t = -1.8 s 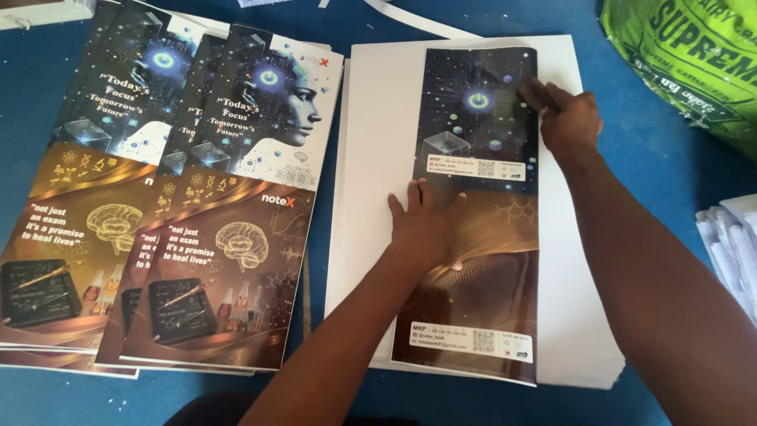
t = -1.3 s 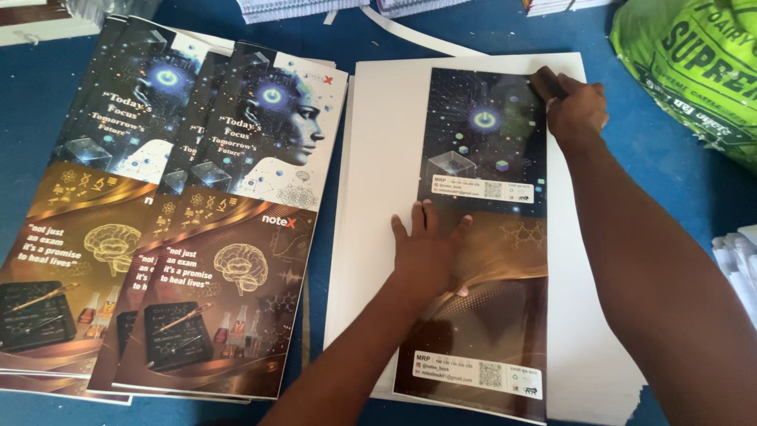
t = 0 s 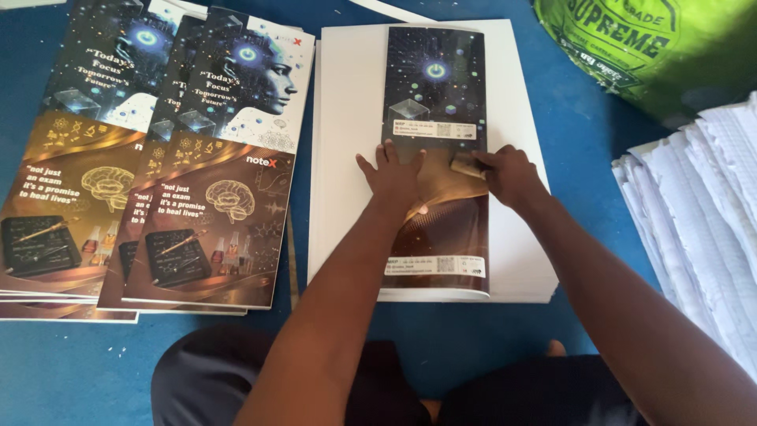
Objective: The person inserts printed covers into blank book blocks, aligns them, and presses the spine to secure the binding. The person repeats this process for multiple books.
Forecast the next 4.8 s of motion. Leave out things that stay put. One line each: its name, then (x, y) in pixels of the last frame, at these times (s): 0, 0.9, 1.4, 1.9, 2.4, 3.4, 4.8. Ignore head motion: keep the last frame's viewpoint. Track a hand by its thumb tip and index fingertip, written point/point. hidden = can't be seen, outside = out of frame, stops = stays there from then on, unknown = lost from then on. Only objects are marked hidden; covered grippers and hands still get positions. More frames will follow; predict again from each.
printed notebook cover sheet: (434, 160) (431, 158) (433, 157) (433, 157) (429, 158) (424, 156) (238, 142)
flat brown creasing tool: (473, 166) (477, 251) (482, 272) (493, 285) (592, 226) (606, 240) (606, 240)
left hand: (423, 215)/(423, 151) (419, 215)/(416, 149) (422, 216)/(417, 150) (421, 216)/(418, 150) (418, 215)/(414, 151) (497, 230)/(447, 179) (197, 202)/(190, 155)
right hand: (486, 174)/(475, 153) (491, 258)/(471, 240) (496, 280)/(476, 266) (504, 289)/(490, 280) (607, 224)/(606, 204) (530, 190)/(475, 210) (527, 236)/(562, 229)

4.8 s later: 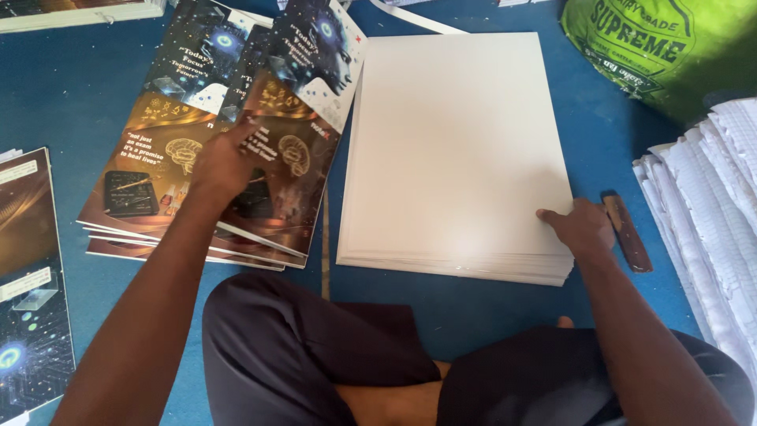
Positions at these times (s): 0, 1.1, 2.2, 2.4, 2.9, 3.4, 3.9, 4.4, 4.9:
printed notebook cover sheet: (290, 118) (275, 137) stops
printed notebook cover sheet: (455, 148) (460, 134) (494, 144) (482, 142) (475, 153) (474, 135) (462, 129) (460, 133) (456, 140)
left hand: (256, 157)/(255, 120) (342, 159)/(345, 165) (394, 187)/(389, 161) (393, 187)/(390, 160) (403, 191)/(400, 168) (408, 182)/(407, 158) (429, 149)/(412, 169) (424, 149)/(408, 162) (419, 157)/(401, 156)
right hand: (538, 216)/(574, 213) (566, 190)/(568, 192) (580, 148)/(584, 147) (552, 151)/(558, 150) (486, 169)/(493, 172) (456, 195)/(461, 188) (440, 184)/(440, 170) (465, 124)/(492, 95) (453, 140)/(483, 104)

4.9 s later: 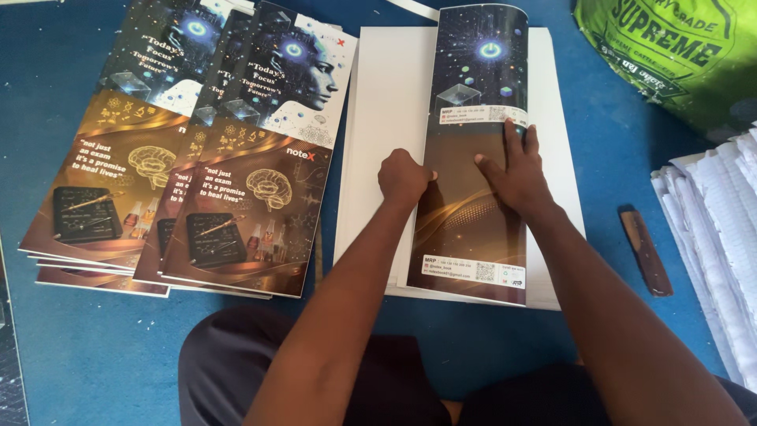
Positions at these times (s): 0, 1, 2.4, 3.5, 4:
flat brown creasing tool: (645, 252) (645, 252) (645, 252) (645, 226) (519, 186)
left hand: (435, 175)/(414, 173) (421, 171)/(416, 169) (450, 197)/(461, 145) (460, 201)/(458, 150) (460, 201)/(459, 147)
right hand: (478, 161)/(512, 119) (469, 167)/(503, 126) (473, 173)/(499, 142) (640, 233)/(650, 242) (531, 198)/(518, 174)

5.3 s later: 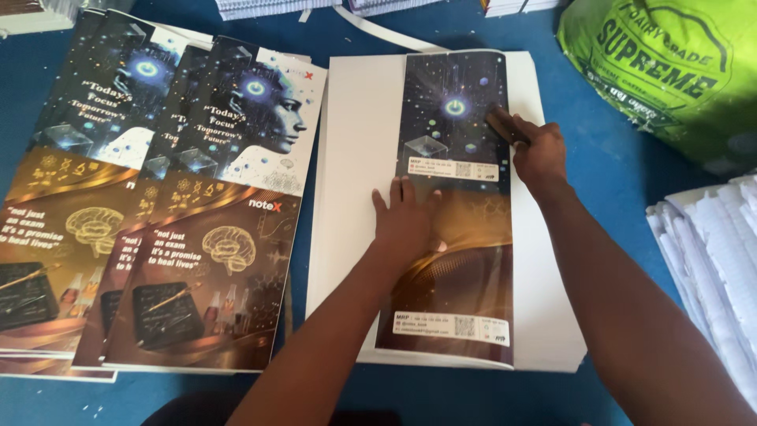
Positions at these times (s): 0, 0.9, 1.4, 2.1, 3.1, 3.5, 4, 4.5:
printed notebook cover sheet: (453, 201) (450, 202) (452, 201) (452, 194) (453, 181) stops
flat brown creasing tool: (509, 128) (505, 70) (503, 100) (509, 180) (503, 215) (500, 264) (501, 316) (505, 354)
left hand: (443, 249)/(436, 189) (440, 248)/(433, 188) (443, 243)/(436, 183) (443, 240)/(436, 181) (445, 226)/(435, 170) stops
right hand: (521, 145)/(517, 116) (517, 81)/(516, 62) (512, 117)/(510, 91) (514, 192)/(509, 162) (518, 231)/(507, 204) (515, 271)/(498, 248) (516, 322)/(492, 303) (521, 351)/(495, 337)

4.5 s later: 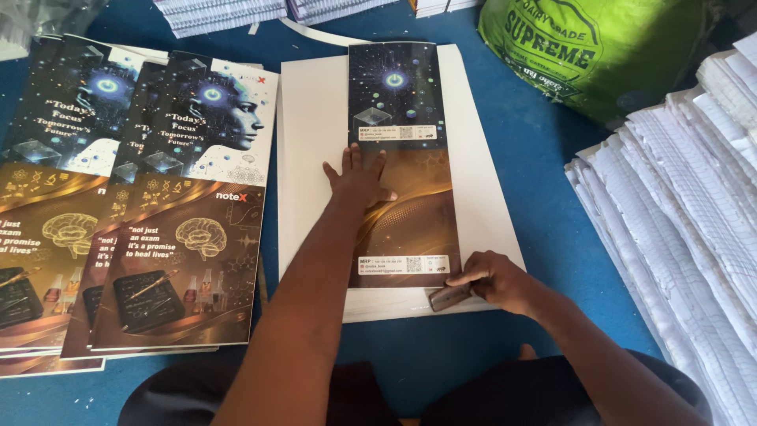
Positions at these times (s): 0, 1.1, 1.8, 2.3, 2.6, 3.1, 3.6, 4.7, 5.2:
printed notebook cover sheet: (400, 161) (388, 182) (378, 173) (354, 127) (279, 154) (200, 172) (194, 193) stops
printed notebook cover sheet: (310, 160) (310, 160) (310, 160) (310, 160) (310, 160) (310, 160) (310, 160) (402, 172) (415, 173)
flat brown creasing tool: (455, 295) (543, 230) stops
left hand: (396, 200)/(382, 151) (385, 217)/(375, 182) (447, 237)/(417, 194) (354, 221)/(345, 172) (256, 213)/(263, 190) (134, 236)/(147, 210) (165, 264)/(131, 228) (288, 224)/(296, 224) (316, 237)/(305, 226)
right hand: (469, 292)/(446, 282) (478, 212)/(481, 207) (480, 196)/(432, 224) (474, 216)/(458, 240) (476, 242)/(498, 223) (479, 241)/(521, 229) (479, 244)/(516, 227) (509, 223)/(514, 216) (524, 206)/(523, 186)

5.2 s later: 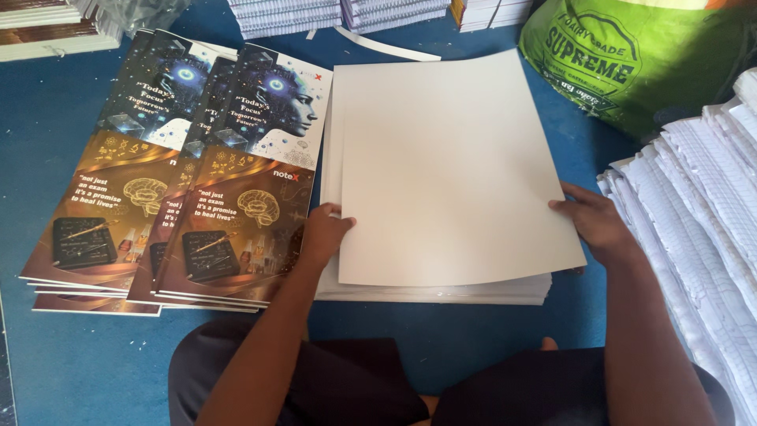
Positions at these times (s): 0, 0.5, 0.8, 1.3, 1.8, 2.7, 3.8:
printed notebook cover sheet: (450, 172) (452, 167) (451, 174) (451, 156) (435, 152) (429, 152) (428, 169)
left hand: (354, 221)/(345, 211) (372, 218)/(357, 195) (380, 223)/(367, 200) (377, 224)/(368, 213) (385, 170)/(385, 186) (397, 176)/(383, 189) (389, 184)/(374, 180)
right hand: (553, 203)/(553, 186) (531, 177)/(527, 151) (473, 198)/(479, 159) (436, 216)/(429, 190) (412, 224)/(403, 198) (430, 143)/(452, 112) (416, 165)/(440, 127)

